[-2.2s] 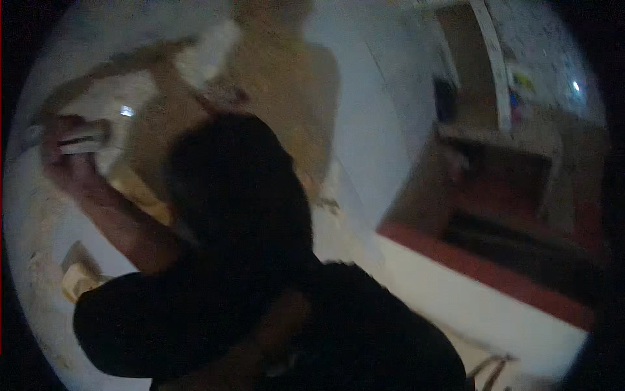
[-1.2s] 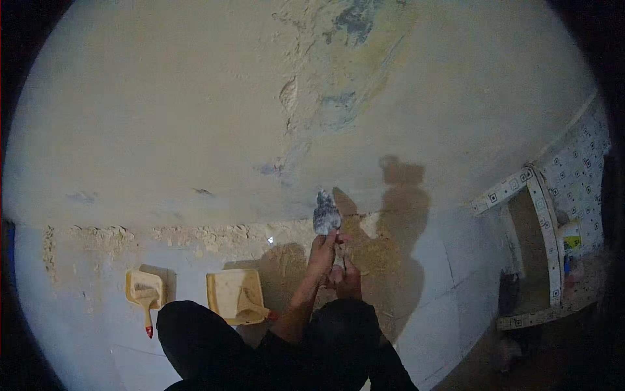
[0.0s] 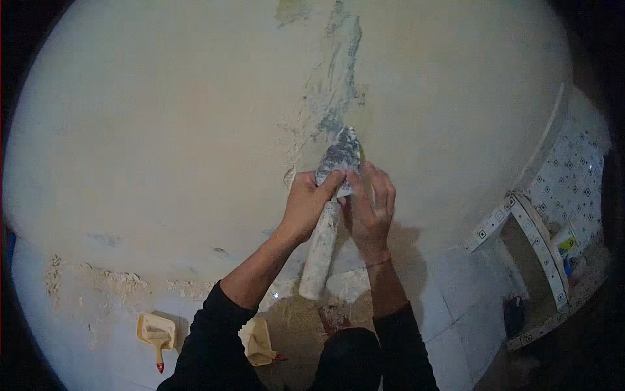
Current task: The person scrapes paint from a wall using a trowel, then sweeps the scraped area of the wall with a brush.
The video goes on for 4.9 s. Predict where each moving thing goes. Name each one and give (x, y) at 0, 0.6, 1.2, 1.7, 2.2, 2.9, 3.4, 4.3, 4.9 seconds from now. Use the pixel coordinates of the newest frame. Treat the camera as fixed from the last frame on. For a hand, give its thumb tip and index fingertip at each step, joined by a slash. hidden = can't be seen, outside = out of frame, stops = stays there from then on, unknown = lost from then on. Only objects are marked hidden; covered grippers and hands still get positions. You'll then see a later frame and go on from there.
pointed metal trowel with wooden handle: (334, 199) (403, 154) (374, 68) (339, 73) (337, 59) (335, 59) (332, 60) (335, 59) (329, 69)
left hand: (337, 167)/(342, 187) (296, 135)/(295, 136) (324, 88)/(328, 78) (307, 100)/(303, 95) (295, 98)/(295, 92) (301, 99)/(300, 91) (306, 104)/(299, 97) (298, 102)/(294, 97) (303, 99)/(295, 92)
right hand: (354, 190)/(356, 170) (351, 146)/(357, 144) (341, 105)/(356, 112) (331, 105)/(345, 104) (324, 101)/(334, 101) (326, 103)/(336, 99) (329, 104)/(334, 91) (324, 95)/(334, 87) (322, 110)/(328, 100)

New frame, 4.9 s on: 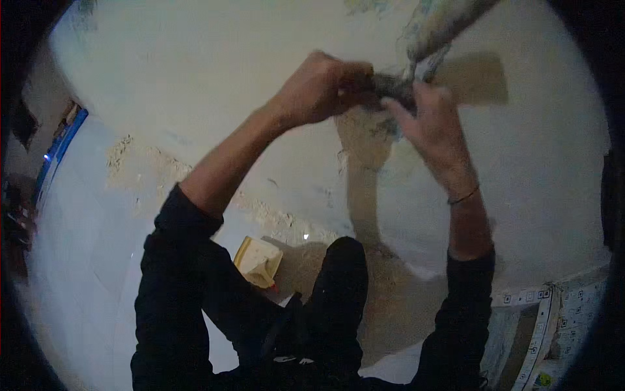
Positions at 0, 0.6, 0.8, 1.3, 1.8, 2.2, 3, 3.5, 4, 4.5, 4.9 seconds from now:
pointed metal trowel with wooden handle: (412, 65) (407, 76) (414, 74) (418, 87) (411, 102) (408, 96) (408, 99) (400, 116) (390, 120) (380, 123) (384, 150)
left hand: (371, 88)/(366, 78) (368, 99)/(364, 89) (373, 99)/(370, 89) (373, 107)/(369, 99) (366, 119)/(370, 110) (367, 121)/(367, 111) (356, 133)/(355, 124) (359, 138)/(362, 129) (358, 144)/(356, 136) (354, 146)/(355, 137) (353, 167)/(354, 158)
right hand: (390, 105)/(404, 96) (385, 108)/(398, 98) (387, 109)/(398, 101) (389, 119)/(404, 119) (383, 131)/(399, 127) (377, 127)/(391, 125) (385, 131)/(396, 128) (383, 146)/(393, 143) (376, 147)/(382, 139) (372, 153)/(382, 150) (372, 172)/(377, 165)

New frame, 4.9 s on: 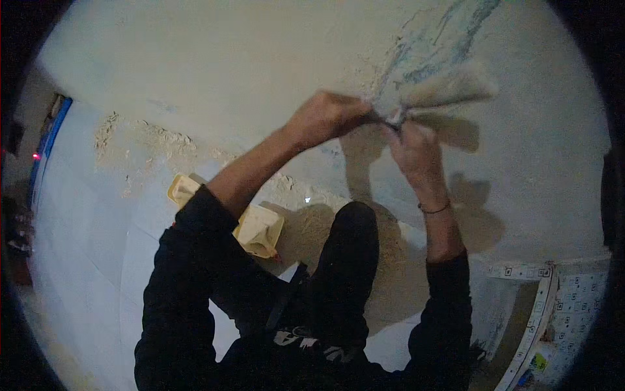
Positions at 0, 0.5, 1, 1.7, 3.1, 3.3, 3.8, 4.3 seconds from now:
pointed metal trowel with wooden handle: (402, 106) (393, 116) (439, 82) (407, 107) (390, 127) (392, 131) (366, 162) (345, 193)
left hand: (367, 124)/(368, 113) (360, 132)/(364, 123) (389, 101)/(391, 92) (369, 120)/(371, 114) (350, 139)/(354, 130) (360, 141)/(360, 135) (339, 156)/(346, 151) (329, 159)/(321, 154)
right hand: (387, 130)/(393, 122) (383, 140)/(390, 139) (406, 114)/(417, 111) (392, 131)/(398, 126) (377, 148)/(385, 145) (377, 145)/(388, 146) (366, 175)/(368, 167) (359, 233)/(343, 202)

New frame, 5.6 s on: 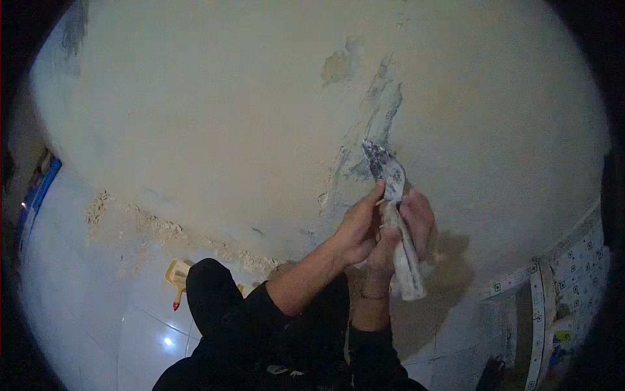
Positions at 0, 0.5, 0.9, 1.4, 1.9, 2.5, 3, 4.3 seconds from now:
pointed metal trowel with wooden handle: (393, 203) (415, 192) (441, 147) (460, 136) (449, 125) (447, 138) (445, 134) (438, 140)
left hand: (379, 184)/(400, 195) (356, 183)/(363, 185) (271, 92)/(255, 66) (270, 91)/(257, 62) (271, 91)/(259, 62) (269, 93)/(257, 64) (269, 94)/(257, 65) (275, 94)/(261, 66)
right hand: (387, 224)/(403, 209) (423, 149)/(420, 137) (444, 108)/(444, 78) (433, 90)/(439, 71) (426, 88)/(426, 79) (431, 82)/(437, 75) (404, 78)/(413, 68) (442, 89)/(457, 88)

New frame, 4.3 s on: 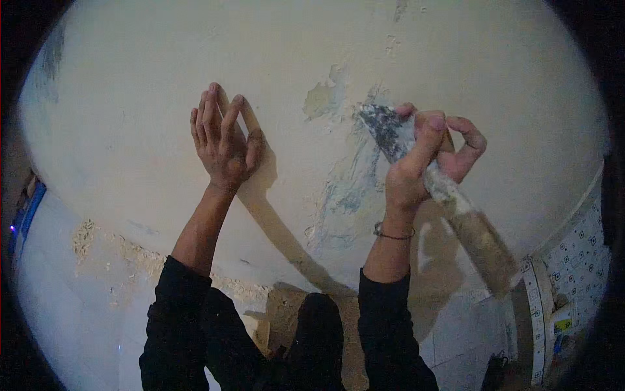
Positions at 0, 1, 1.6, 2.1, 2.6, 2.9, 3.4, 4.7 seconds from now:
pointed metal trowel with wooden handle: (432, 174) (457, 177) (419, 169) (446, 170) (450, 149) (415, 143) (406, 135) (394, 132)
right hand: (435, 119)/(451, 116) (450, 114)/(465, 109) (418, 114)/(432, 116) (429, 116)/(433, 113) (404, 100)/(410, 92) (382, 99)/(387, 88) (366, 90)/(372, 77) (345, 101)/(350, 91)

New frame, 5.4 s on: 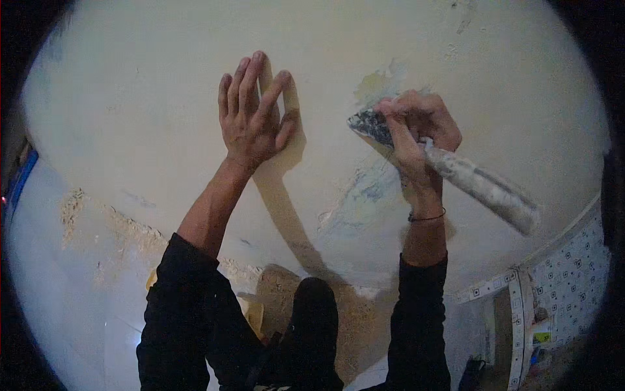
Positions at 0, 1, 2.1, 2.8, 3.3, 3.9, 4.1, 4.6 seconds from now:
pointed metal trowel with wooden handle: (428, 150) (426, 193) (391, 186) (471, 174) (457, 138) (464, 139) (457, 138) (429, 138)
right hand: (390, 108)/(395, 104) (423, 140)/(423, 135) (402, 131)/(402, 152) (452, 124)/(461, 135) (419, 105)/(426, 104) (408, 107)/(410, 103) (409, 101)/(411, 98) (393, 98)/(395, 90)

